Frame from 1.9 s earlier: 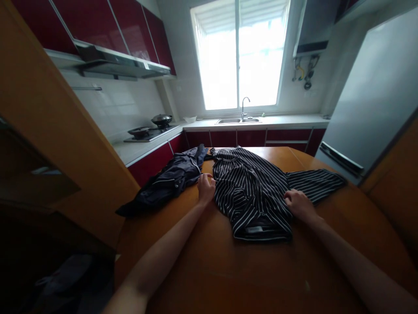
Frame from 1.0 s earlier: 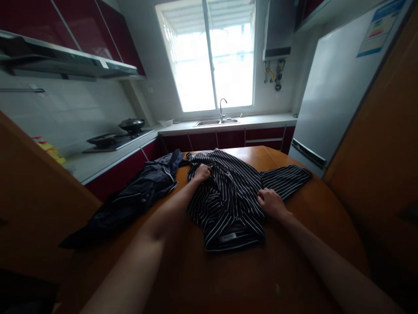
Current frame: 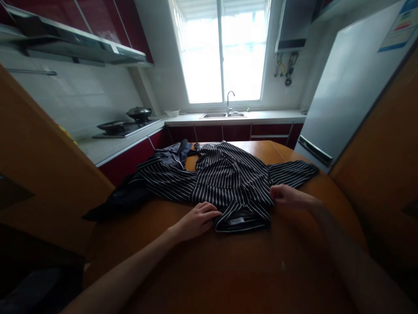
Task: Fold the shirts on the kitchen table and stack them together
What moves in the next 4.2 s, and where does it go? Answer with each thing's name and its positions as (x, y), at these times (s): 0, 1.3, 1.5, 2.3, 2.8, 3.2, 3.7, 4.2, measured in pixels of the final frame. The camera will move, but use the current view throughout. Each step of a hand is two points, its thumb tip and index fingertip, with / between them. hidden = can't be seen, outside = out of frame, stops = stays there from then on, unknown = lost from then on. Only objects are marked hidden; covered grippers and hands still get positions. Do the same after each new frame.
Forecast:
black shirt with white stripes: (232, 177) (231, 177) (232, 177) (231, 176) (230, 176) (229, 195) (228, 209) (234, 211)
left hand: (213, 222)/(223, 216) (219, 227)/(217, 225) (215, 220)/(213, 224) (204, 232)/(206, 223) (204, 225)/(207, 226) (185, 288)/(197, 277) (184, 192)/(186, 188) (178, 205)/(181, 199)
right hand: (276, 203)/(273, 202) (263, 224)/(264, 223) (267, 219)/(267, 219) (263, 223)/(267, 222) (262, 224)/(254, 220) (276, 276)/(265, 272) (269, 196)/(263, 188) (286, 201)/(280, 195)

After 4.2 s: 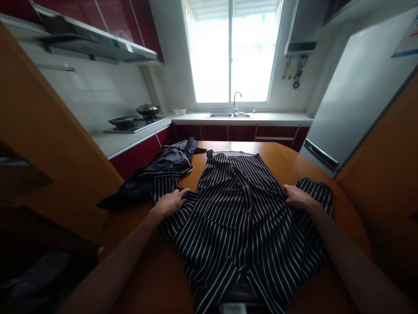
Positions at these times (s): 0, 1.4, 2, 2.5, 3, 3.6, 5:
left hand: (185, 199)/(188, 193) (186, 196)/(177, 203) (206, 161)/(205, 158) (198, 160)/(196, 157) (204, 155)/(202, 152) (231, 153)/(230, 153) (201, 152)/(200, 150)
right hand: (290, 201)/(284, 195) (285, 190)/(286, 191) (257, 160)/(258, 157) (258, 158)/(256, 154) (271, 154)/(272, 151) (246, 158)/(247, 156) (269, 152)/(269, 152)

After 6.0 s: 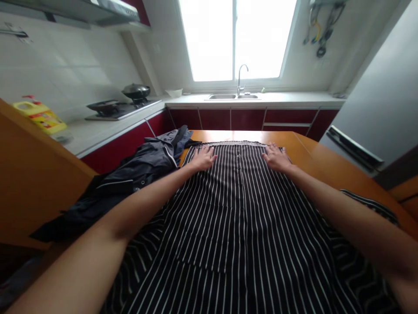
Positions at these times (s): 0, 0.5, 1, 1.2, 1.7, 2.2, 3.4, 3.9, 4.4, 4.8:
black shirt with white stripes: (241, 214) (234, 212) (235, 228) (237, 228) (239, 225) (239, 233) (237, 232) (238, 224) (243, 254) (245, 258)
left hand: (217, 156)/(213, 149) (196, 183)/(188, 174) (187, 237)/(186, 218) (178, 233)/(179, 222) (146, 211)/(142, 198) (65, 219)/(47, 196) outside/(238, 277) (219, 307)/(239, 280) outside outside
right hand: (263, 153)/(266, 146) (262, 187)/(264, 175) (254, 254)/(255, 224) (256, 260)/(256, 227) (261, 258)/(257, 227) (261, 257)/(258, 226) (242, 296)/(238, 244) (297, 226)/(294, 207) unknown

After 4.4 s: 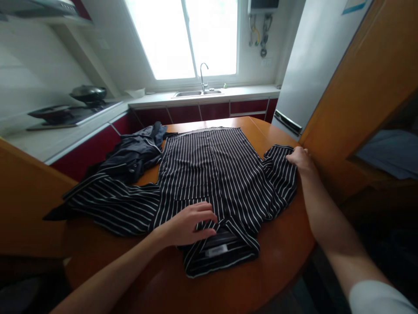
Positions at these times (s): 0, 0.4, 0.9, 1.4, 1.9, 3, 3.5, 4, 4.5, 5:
black shirt with white stripes: (212, 174) (213, 176) (211, 179) (214, 180) (214, 180) (214, 185) (212, 187) (215, 188) (217, 187) (219, 187)
left hand: (214, 232)/(216, 226) (212, 250)/(205, 245) (213, 255)/(198, 249) (197, 265)/(192, 270) (185, 287)/(203, 257) (145, 242)/(152, 240) (150, 252)/(161, 240) (149, 242)/(160, 245) (144, 253)/(142, 258) (179, 226)/(186, 222)

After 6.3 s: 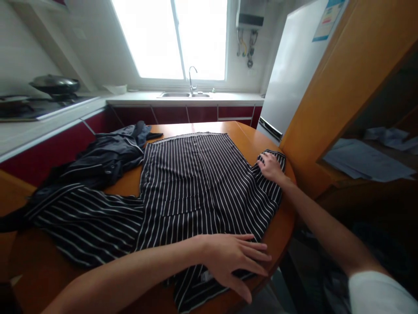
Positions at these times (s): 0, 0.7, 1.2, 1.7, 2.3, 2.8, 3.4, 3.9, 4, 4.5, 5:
black shirt with white stripes: (202, 187) (204, 184) (203, 189) (204, 188) (213, 183) (213, 182) (212, 179) (212, 177) (212, 177) (208, 179) (212, 178)
left hand: (253, 308)/(279, 280) (184, 160)/(186, 156) (154, 147)/(152, 145) (157, 146)/(153, 147) (166, 136)/(163, 135) (189, 142)/(187, 139) (190, 150)/(188, 145) (190, 161)/(188, 153) (197, 170)/(196, 159) (197, 175)/(199, 165) (212, 176)/(212, 166)
right hand: (258, 162)/(260, 156) (239, 155)/(238, 152) (231, 142)/(231, 140) (226, 139)/(227, 137) (236, 135)/(238, 132) (205, 142)/(207, 138) (205, 144)/(207, 140) (206, 144)/(208, 141) (207, 143)/(208, 140) (198, 161)/(199, 153) (212, 164)/(214, 154)

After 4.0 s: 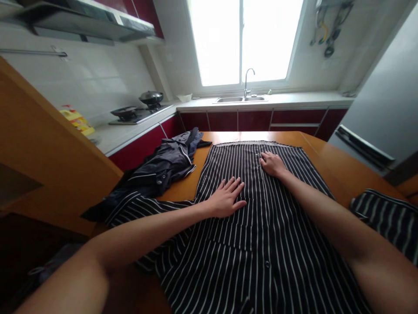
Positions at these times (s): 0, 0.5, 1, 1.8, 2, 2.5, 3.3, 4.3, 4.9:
black shirt with white stripes: (263, 209) (258, 215) (266, 217) (261, 210) (260, 211) (258, 209) (261, 209) (257, 210) (253, 210)
left hand: (246, 199)/(246, 182) (244, 207)/(248, 192) (267, 219)/(266, 198) (232, 189)/(223, 179) (248, 192)/(239, 180) (220, 161)/(217, 156) (208, 184)/(205, 175) (205, 172)/(202, 160) (226, 156)/(219, 151)
right hand: (261, 159)/(261, 154) (249, 188)/(250, 175) (267, 196)/(270, 180) (274, 194)/(278, 183) stops

